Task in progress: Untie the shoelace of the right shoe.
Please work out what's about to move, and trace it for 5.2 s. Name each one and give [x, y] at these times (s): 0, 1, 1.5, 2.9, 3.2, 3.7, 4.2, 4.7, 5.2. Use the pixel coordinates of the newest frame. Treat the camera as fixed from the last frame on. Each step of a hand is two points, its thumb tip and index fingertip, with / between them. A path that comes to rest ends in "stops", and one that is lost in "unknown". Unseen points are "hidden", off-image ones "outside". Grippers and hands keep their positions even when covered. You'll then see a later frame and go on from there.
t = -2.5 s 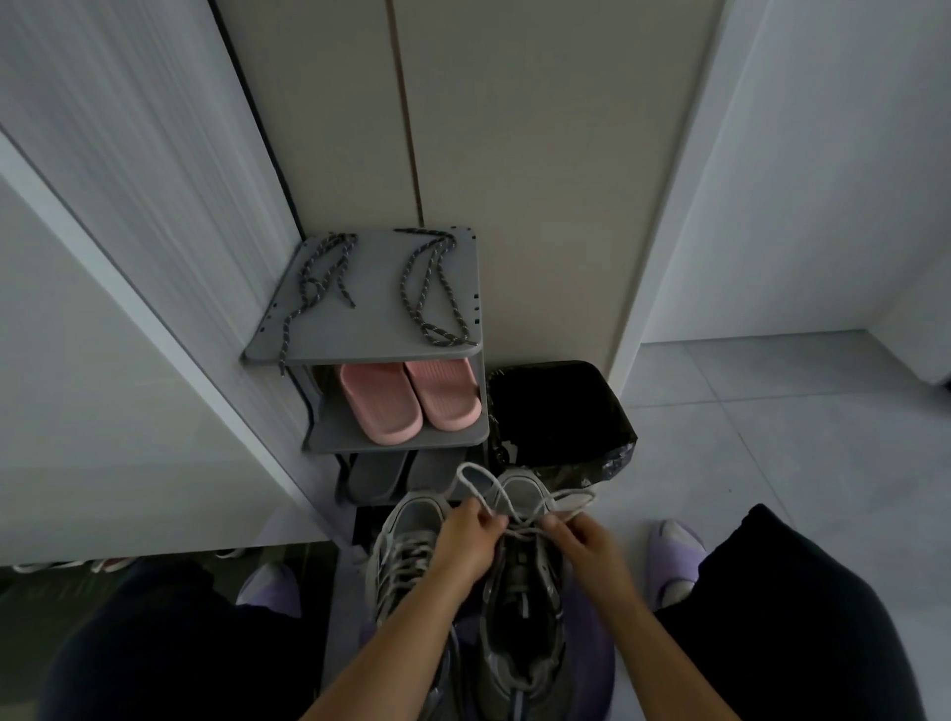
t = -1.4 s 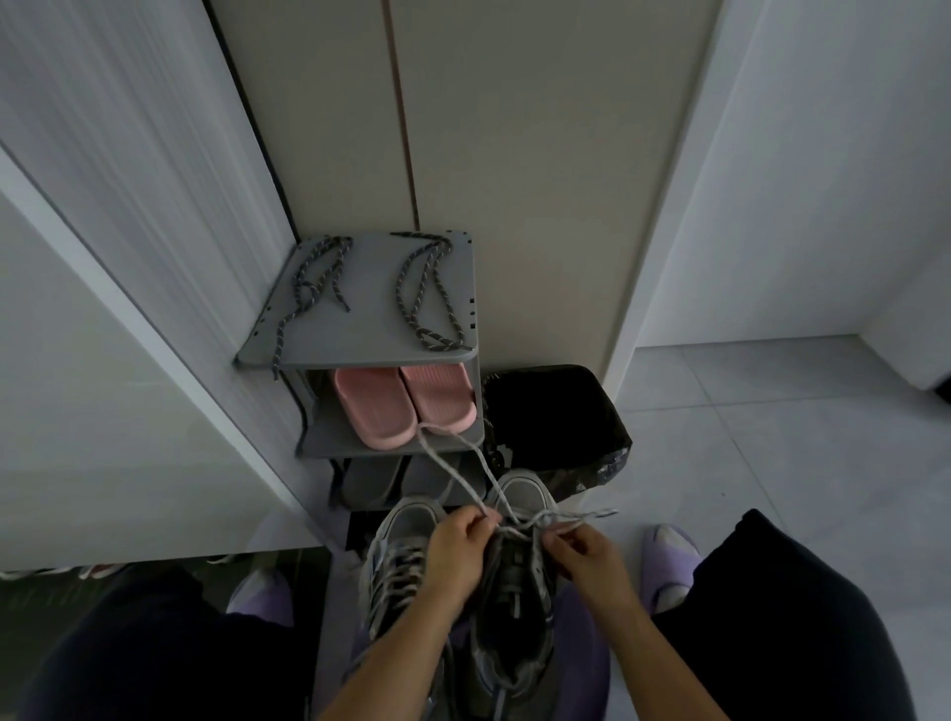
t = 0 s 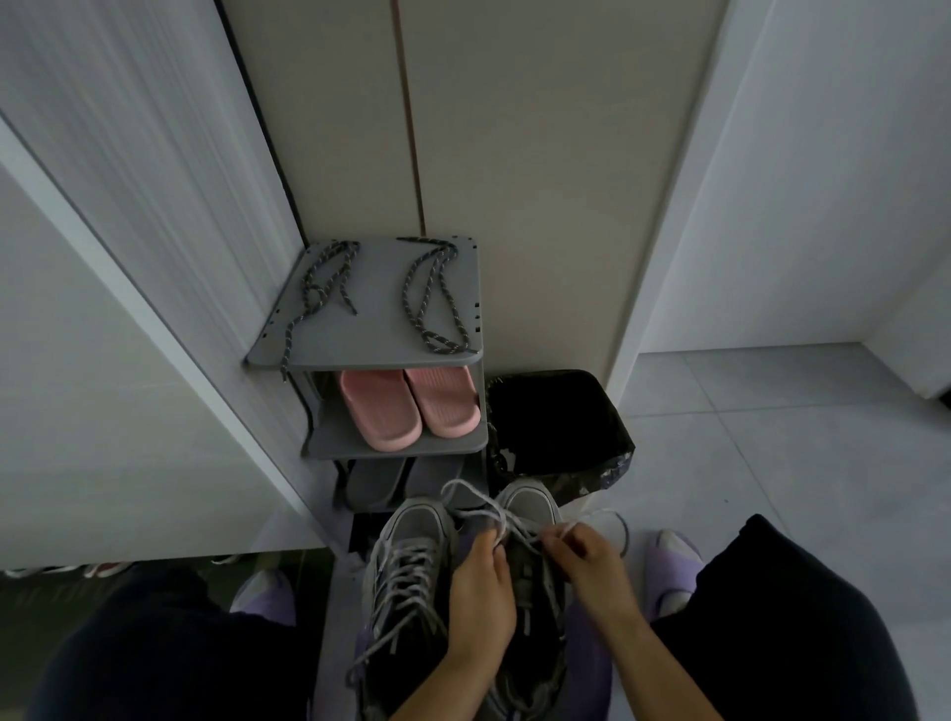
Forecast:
grey sneaker: [532, 602] [536, 631] [537, 631] [529, 636] [540, 634] stops
white shoelace: [513, 522] [548, 560] [537, 557] [527, 560] [533, 561] [528, 557] [527, 534] [531, 556] [506, 531]
left hand: [493, 538]/[497, 520] [493, 574]/[490, 547] [496, 578]/[486, 547] [512, 555]/[512, 541] [519, 535]/[529, 542] [510, 535]/[504, 548] [524, 533]/[510, 542] [526, 537]/[517, 545] [520, 535]/[517, 530]
right hand: [547, 537]/[545, 548] [641, 521]/[630, 529] [601, 537]/[602, 542] [527, 523]/[530, 531] [535, 564]/[551, 564] [553, 550]/[560, 563] [557, 548]/[583, 568] stops

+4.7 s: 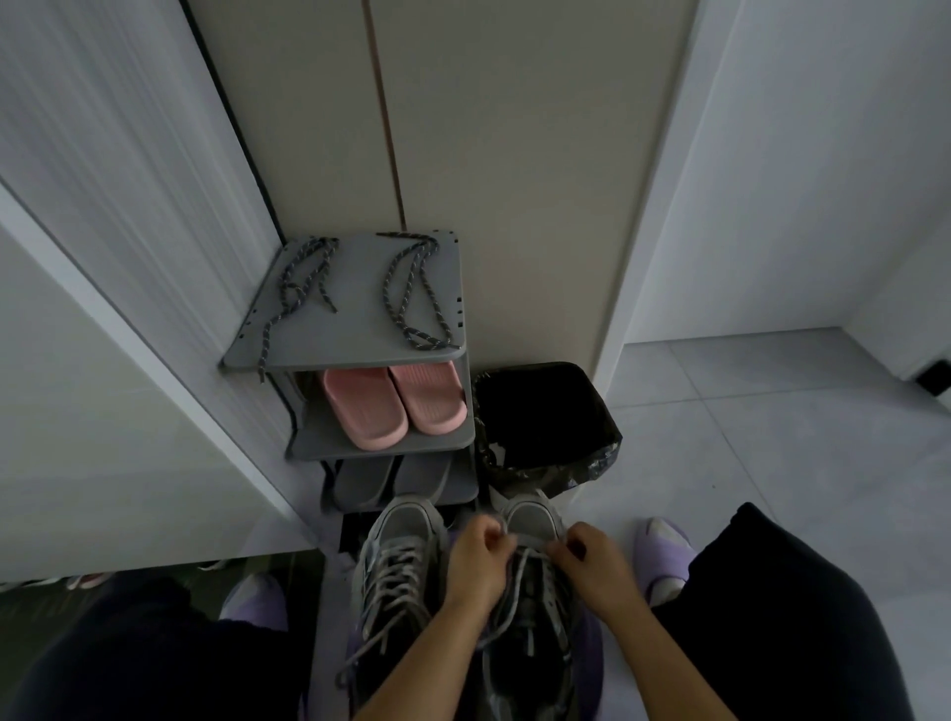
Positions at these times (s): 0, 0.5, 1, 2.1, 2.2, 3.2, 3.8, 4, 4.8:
white shoelace: [520, 550] [494, 526] [449, 430] [535, 551] [521, 550] [521, 547] [537, 543] [577, 514] [519, 552]
left hand: [514, 531]/[506, 539] [509, 529]/[505, 524] [424, 410]/[441, 416] [505, 544]/[498, 544] [505, 548]/[496, 551] [499, 546]/[490, 550] [495, 544]/[489, 550] [498, 544]/[495, 552] [509, 562]/[507, 543]
right hand: [545, 540]/[571, 558] [547, 539]/[571, 560] [546, 541]/[576, 560] [594, 492]/[592, 509] [546, 549]/[553, 552] [565, 525]/[563, 540] [594, 491]/[594, 507] [618, 475]/[628, 496] [538, 557]/[561, 580]

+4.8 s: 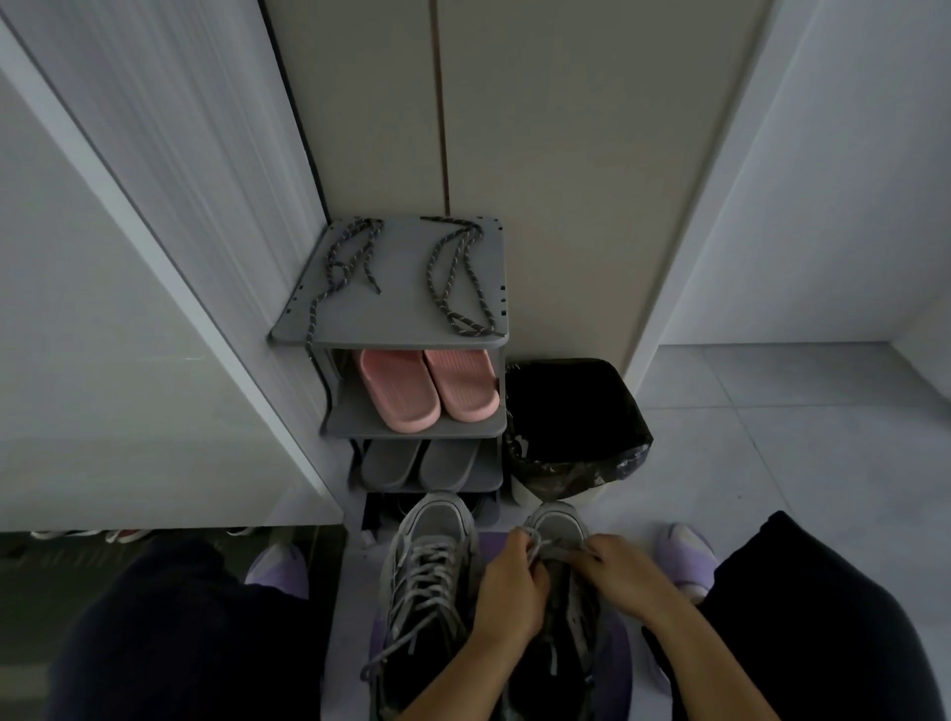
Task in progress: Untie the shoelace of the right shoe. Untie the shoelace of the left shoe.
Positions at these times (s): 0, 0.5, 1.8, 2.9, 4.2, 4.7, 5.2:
grey sneaker: [423, 610] [423, 610] [423, 570] [404, 640] stops
white shoelace: [547, 544] [553, 464] hidden hidden hidden hidden hidden
left hand: [537, 554]/[535, 535] [548, 466]/[562, 457] [406, 517]/[396, 513] [430, 603]/[419, 605] [426, 586]/[415, 599] [423, 579]/[411, 597] [424, 568]/[420, 576]
right hand: [566, 551]/[589, 576] [559, 489]/[550, 459] [552, 391]/[557, 388] [438, 589]/[450, 594] [456, 572]/[455, 590] [454, 576]/[459, 590] [450, 579]/[452, 582]

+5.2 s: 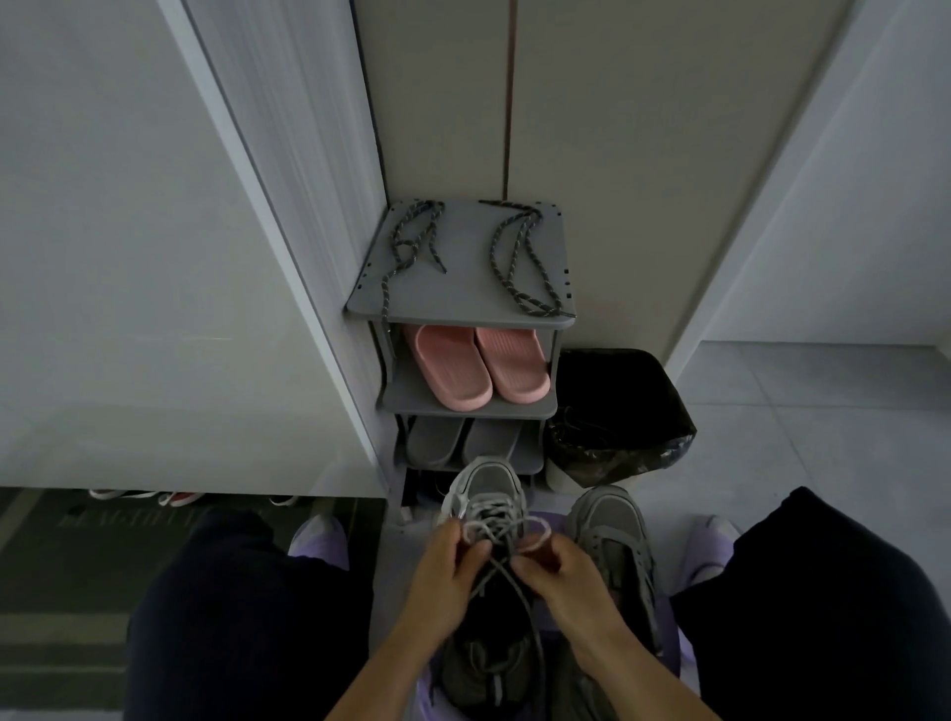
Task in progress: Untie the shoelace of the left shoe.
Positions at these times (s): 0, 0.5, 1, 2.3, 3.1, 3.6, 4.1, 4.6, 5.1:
white shoelace: [498, 535] [497, 531] [497, 530] [509, 527] [511, 528] [515, 524] [497, 534] [501, 556] [498, 552]
left hand: [484, 538]/[480, 545] [476, 532]/[477, 543] [467, 534]/[468, 546] [496, 531]/[486, 538] [485, 537]/[481, 542] [484, 537]/[478, 538] [469, 523]/[477, 528] [493, 532]/[488, 529] [484, 517]/[476, 527]
right hand: [511, 550]/[512, 552] [519, 536]/[513, 538] [537, 538]/[535, 550] [537, 542]/[539, 543] [604, 486]/[594, 498] [618, 475]/[615, 487] [537, 505]/[528, 488] [514, 529]/[525, 535] [528, 530]/[536, 531]

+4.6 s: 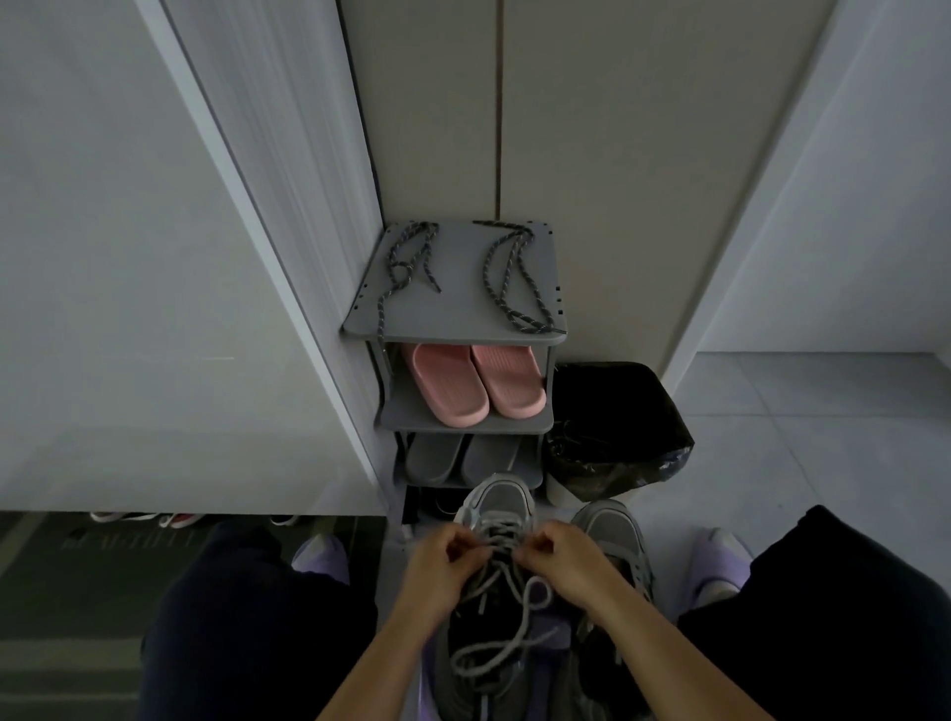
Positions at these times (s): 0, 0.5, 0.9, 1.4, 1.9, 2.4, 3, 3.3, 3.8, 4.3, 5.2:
white shoelace: [499, 572] [496, 568] [497, 566] [499, 563] [492, 560] [490, 553] [492, 538] [483, 539] [482, 543] [472, 541] [451, 517]
left hand: [491, 548]/[485, 545] [481, 534]/[473, 543] [481, 538]/[477, 549] [473, 534]/[464, 545] [473, 529]/[471, 540] [461, 537]/[461, 547] [463, 522]/[466, 533] [465, 520]/[460, 530] [459, 525]/[455, 534] [435, 487]/[440, 498] [378, 425]/[401, 428]
right hand: [511, 545]/[523, 551] [525, 545]/[533, 546] [523, 547]/[522, 566] [528, 550]/[525, 554] [518, 549]/[510, 558] [533, 534]/[518, 548] [496, 547]/[505, 546] [499, 552]/[505, 554] [510, 568]/[518, 570] [500, 576]/[511, 575] [502, 576]/[514, 575]

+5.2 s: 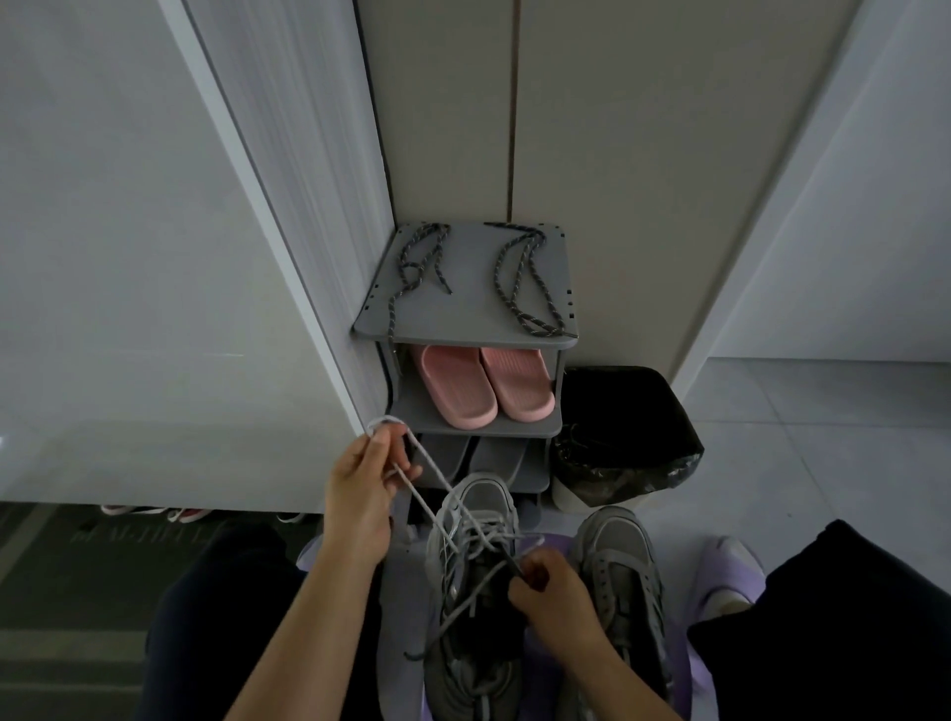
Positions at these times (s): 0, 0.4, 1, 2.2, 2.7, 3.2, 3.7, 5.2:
grey sneaker: [477, 604] [475, 604] [484, 602] [501, 608] [500, 608] [502, 607] [501, 607] [506, 595]
white shoelace: [458, 520] [463, 530] [490, 540] [509, 539] [506, 533] [512, 535] [501, 544] [507, 542]
left hand: [386, 426]/[410, 429] [389, 446]/[409, 457] [476, 555]/[472, 552] [479, 558]/[479, 565] [478, 565]/[478, 565] [492, 543]/[481, 544] [475, 540]/[475, 542] [498, 543]/[489, 549]
right hand: [508, 580]/[520, 580] [507, 580]/[518, 579] [551, 515]/[549, 542] [586, 507]/[579, 513] [571, 525]/[558, 530] [552, 512]/[548, 522] [518, 532]/[537, 556] [514, 535]/[521, 544]

